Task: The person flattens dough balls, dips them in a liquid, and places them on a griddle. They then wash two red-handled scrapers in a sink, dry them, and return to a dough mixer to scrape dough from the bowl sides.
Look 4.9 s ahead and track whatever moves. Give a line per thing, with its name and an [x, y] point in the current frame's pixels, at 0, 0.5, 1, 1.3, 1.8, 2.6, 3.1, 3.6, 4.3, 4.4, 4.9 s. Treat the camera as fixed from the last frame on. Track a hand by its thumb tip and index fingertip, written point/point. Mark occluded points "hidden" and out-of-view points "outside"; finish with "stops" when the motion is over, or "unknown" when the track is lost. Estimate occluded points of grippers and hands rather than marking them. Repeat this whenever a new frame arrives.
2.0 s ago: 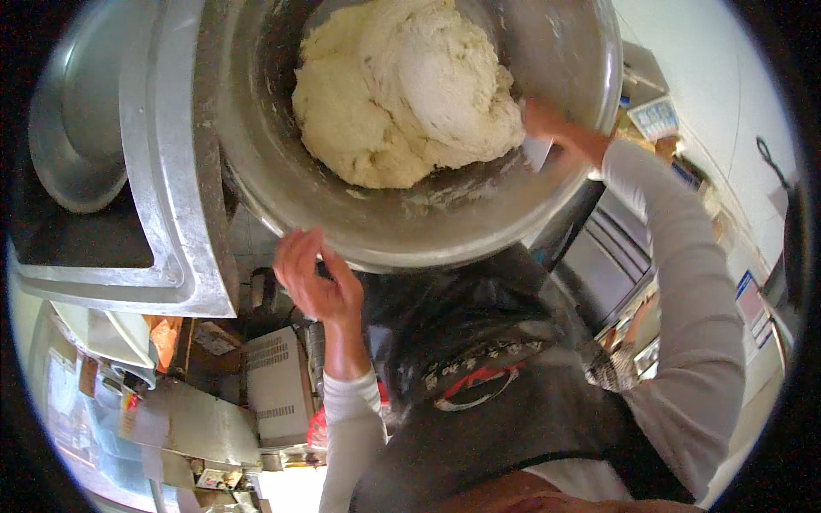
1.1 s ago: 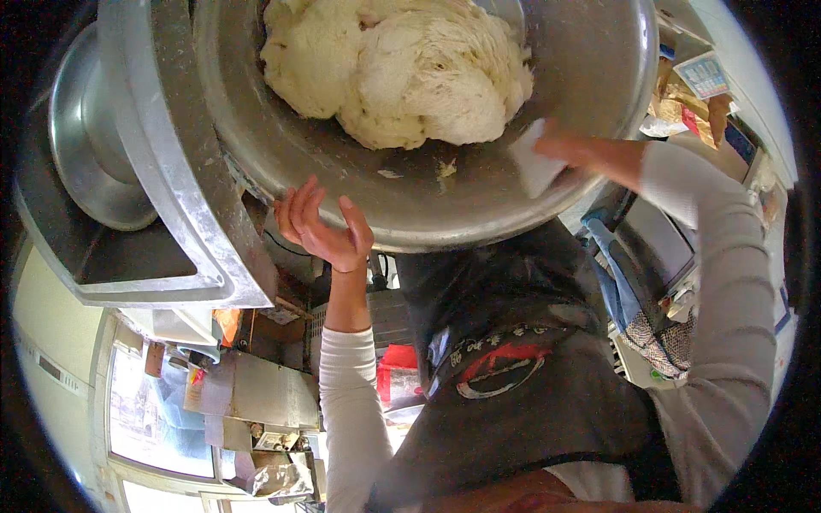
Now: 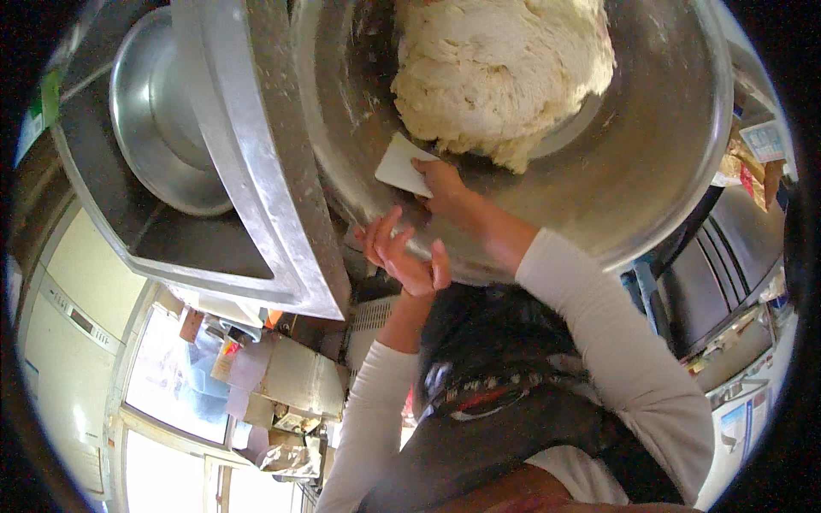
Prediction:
white plastic dough scraper: [405, 165] outside outside outside [696, 106] [720, 198] [700, 180] [653, 179] [604, 180] [588, 190] [363, 37]
left hand: [436, 238]/[411, 227] [437, 242]/[411, 228] [436, 236]/[411, 226] [425, 225]/[396, 214] outside [661, 158]/[624, 140] [494, 225]/[470, 204] [550, 217]/[558, 196] [515, 229]/[527, 210] [513, 230]/[524, 212] [473, 254]/[483, 244]
right hand: [399, 133]/[392, 142] [372, 15]/[363, 15] outside outside [686, 106]/[685, 107] [723, 194]/[715, 203] [708, 175]/[697, 157] outside [562, 195]/[563, 180] [550, 193]/[550, 177] [382, 66]/[381, 60]

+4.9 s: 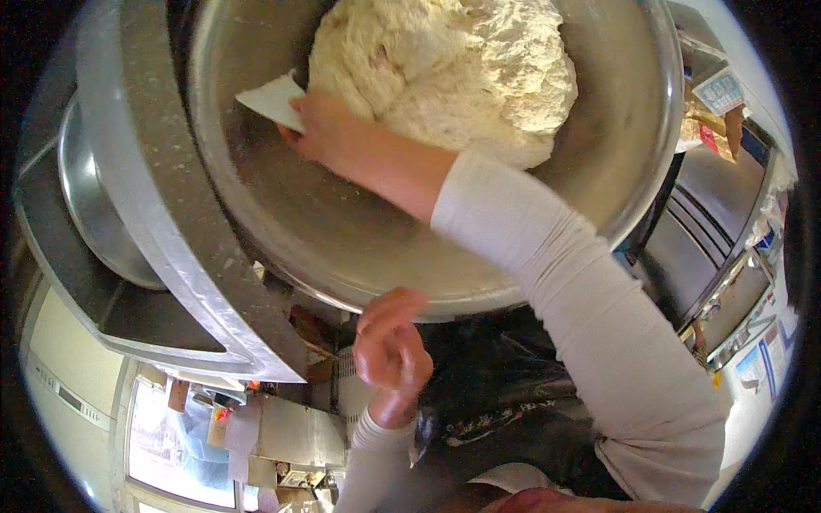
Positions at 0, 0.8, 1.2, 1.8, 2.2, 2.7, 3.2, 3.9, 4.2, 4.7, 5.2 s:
white plastic dough scraper: [276, 101] [507, 105] [611, 68] [586, 148] [629, 193] [615, 164] [594, 128] [498, 228] [481, 238] [419, 268] [392, 291]
yellow oil bottle with white cap: hidden hidden hidden hidden hidden hidden hidden [611, 38] [700, 71] [629, 83] [476, 89]
left hand: [402, 313]/[407, 303] [467, 233]/[433, 211] [472, 235]/[444, 213] [529, 114]/[487, 74] [511, 121]/[520, 82] [497, 225]/[500, 203] [591, 212]/[582, 184] [499, 271]/[483, 251] [477, 287]/[461, 262] [415, 321]/[396, 292] [390, 336]/[379, 315]
right hand: [297, 129]/[297, 121] [517, 95]/[513, 93] [604, 72]/[613, 55] [595, 148]/[590, 127] [637, 192]/[634, 161] outside [627, 156]/[612, 132] [595, 34]/[619, 48] [683, 73]/[709, 72] [646, 103]/[638, 70] [523, 106]/[514, 76]

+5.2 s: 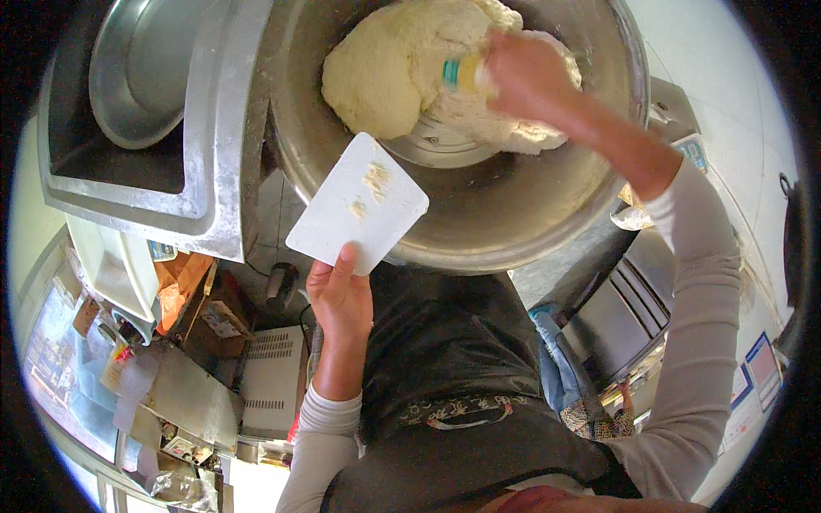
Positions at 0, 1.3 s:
white plastic dough scraper: [358, 205] [454, 190]
yellow oil bottle with white cap: [480, 73] [642, 101]
left hand: [341, 250]/[336, 228] [443, 214]/[434, 195]
right hand: [510, 95]/[510, 73] [632, 103]/[651, 103]

